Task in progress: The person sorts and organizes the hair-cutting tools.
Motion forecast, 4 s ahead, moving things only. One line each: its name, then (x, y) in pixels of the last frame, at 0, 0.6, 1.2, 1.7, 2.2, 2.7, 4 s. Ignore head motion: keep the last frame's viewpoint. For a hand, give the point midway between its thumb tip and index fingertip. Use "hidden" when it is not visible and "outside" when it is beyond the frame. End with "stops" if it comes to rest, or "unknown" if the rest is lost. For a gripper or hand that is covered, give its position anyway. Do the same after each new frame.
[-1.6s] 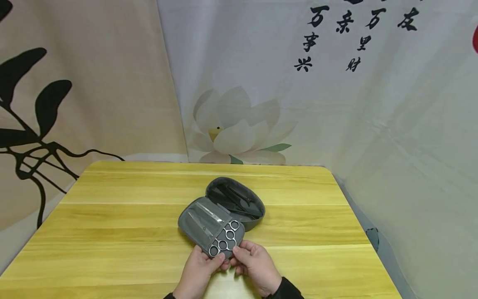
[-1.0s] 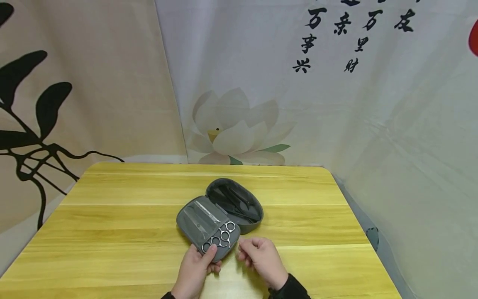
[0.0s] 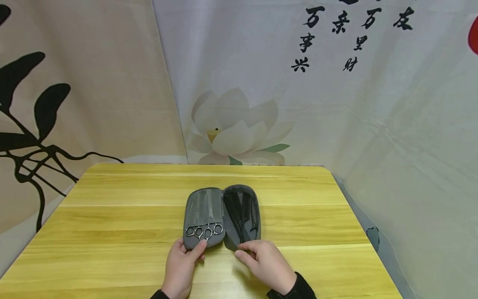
gray zippered tool case: (223, 218) (214, 221) (220, 223) (232, 226) (231, 228) (232, 227) (231, 242)
left hand: (197, 237) (179, 228) (187, 226) (222, 238) unknown
right hand: (233, 250) (230, 262) (239, 247) (241, 248) (246, 245) stops

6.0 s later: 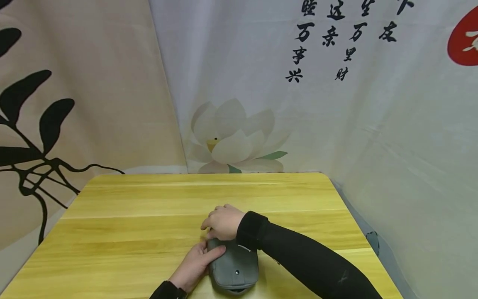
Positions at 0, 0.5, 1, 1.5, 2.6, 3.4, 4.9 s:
gray zippered tool case: (234, 257) (234, 256) (234, 255) (233, 255) (234, 255) (232, 268) (229, 264)
left hand: (220, 242) (220, 242) (220, 242) (219, 242) (220, 242) (216, 232) (216, 233)
right hand: (203, 234) (210, 232) (210, 222) (207, 217) (208, 215) (203, 229) (242, 223)

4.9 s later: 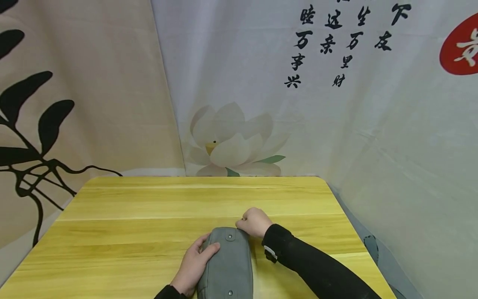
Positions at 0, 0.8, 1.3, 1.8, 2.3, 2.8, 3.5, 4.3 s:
gray zippered tool case: (227, 267) (224, 268) (224, 264) (224, 264) (224, 265) (222, 264) (220, 262) (217, 260)
left hand: (214, 236) (213, 236) (210, 234) (210, 235) (211, 235) (209, 235) (205, 233) (201, 231)
right hand: (241, 226) (247, 240) (240, 232) (241, 238) (241, 236) (241, 237) (241, 240) (238, 244)

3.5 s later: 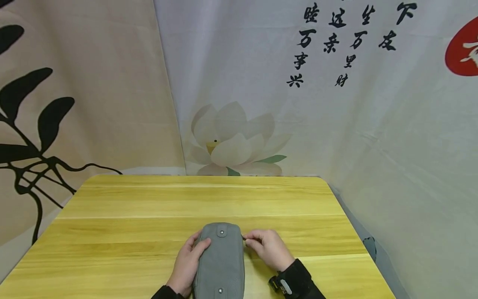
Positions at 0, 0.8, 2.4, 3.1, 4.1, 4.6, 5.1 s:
gray zippered tool case: (220, 262) (217, 261) (200, 242) (215, 239) (214, 239) (215, 238) (222, 233)
left hand: (205, 233) (201, 230) (171, 226) (206, 238) (216, 249) stops
right hand: (241, 241) (239, 244) (231, 260) (246, 237) (245, 250) (239, 265) (253, 245)

